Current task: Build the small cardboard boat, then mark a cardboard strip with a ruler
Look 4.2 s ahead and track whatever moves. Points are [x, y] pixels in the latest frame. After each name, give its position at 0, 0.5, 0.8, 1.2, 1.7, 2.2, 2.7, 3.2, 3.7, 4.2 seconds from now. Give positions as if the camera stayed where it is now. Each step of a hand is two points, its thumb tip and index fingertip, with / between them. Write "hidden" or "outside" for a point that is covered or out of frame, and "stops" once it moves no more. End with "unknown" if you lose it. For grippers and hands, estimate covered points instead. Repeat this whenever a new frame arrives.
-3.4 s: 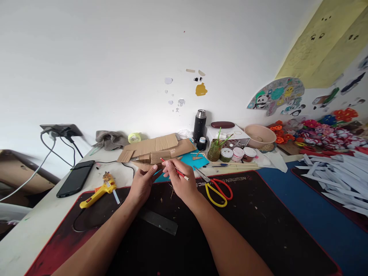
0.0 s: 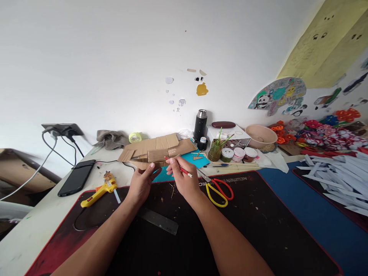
red pencil: [178, 167] [178, 168] [178, 168] [174, 171] [173, 170] [173, 170] [172, 170] stops
right hand: [171, 158]/[165, 164] [170, 158]/[165, 166] [170, 158]/[165, 167] [166, 162]/[161, 169] [164, 163]/[160, 170] [164, 163]/[160, 170] [163, 164]/[160, 171] stops

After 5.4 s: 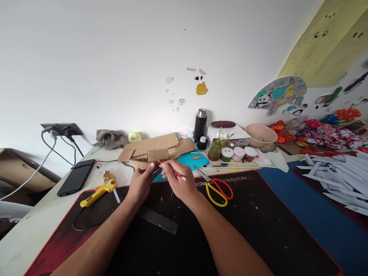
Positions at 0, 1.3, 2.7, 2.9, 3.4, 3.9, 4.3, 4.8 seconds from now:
red pencil: [173, 170] [176, 168] [180, 166] [180, 166] [180, 166] [180, 166] [178, 167] [175, 170]
right hand: [163, 164]/[159, 172] [167, 159]/[162, 167] [173, 156]/[166, 162] [173, 157]/[166, 162] [172, 156]/[165, 163] [173, 157]/[166, 163] [171, 158]/[164, 164] [167, 161]/[161, 169]

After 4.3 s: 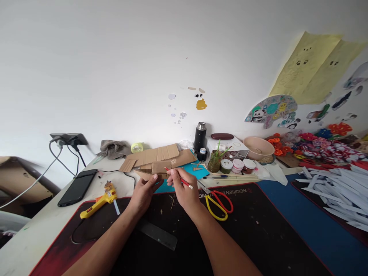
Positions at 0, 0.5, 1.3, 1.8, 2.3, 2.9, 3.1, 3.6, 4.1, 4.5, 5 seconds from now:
right hand: [172, 169]/[165, 175] [168, 171]/[163, 180] [166, 174]/[159, 181] stops

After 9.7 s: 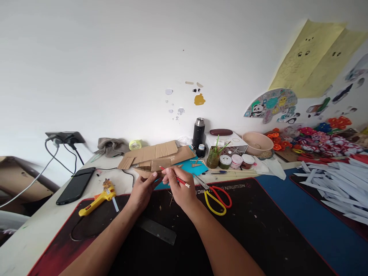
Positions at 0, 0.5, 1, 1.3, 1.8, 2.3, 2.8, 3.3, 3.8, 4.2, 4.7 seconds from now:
red pencil: [175, 176] [176, 177] [176, 177] [176, 176] [176, 176] [177, 176] [177, 176] [182, 172] stops
right hand: [168, 167]/[161, 176] [169, 168]/[162, 174] [169, 167]/[162, 174] [169, 167]/[162, 174] [170, 167]/[163, 174] [170, 167]/[162, 174] [170, 166]/[163, 173] [176, 162]/[168, 169] stops

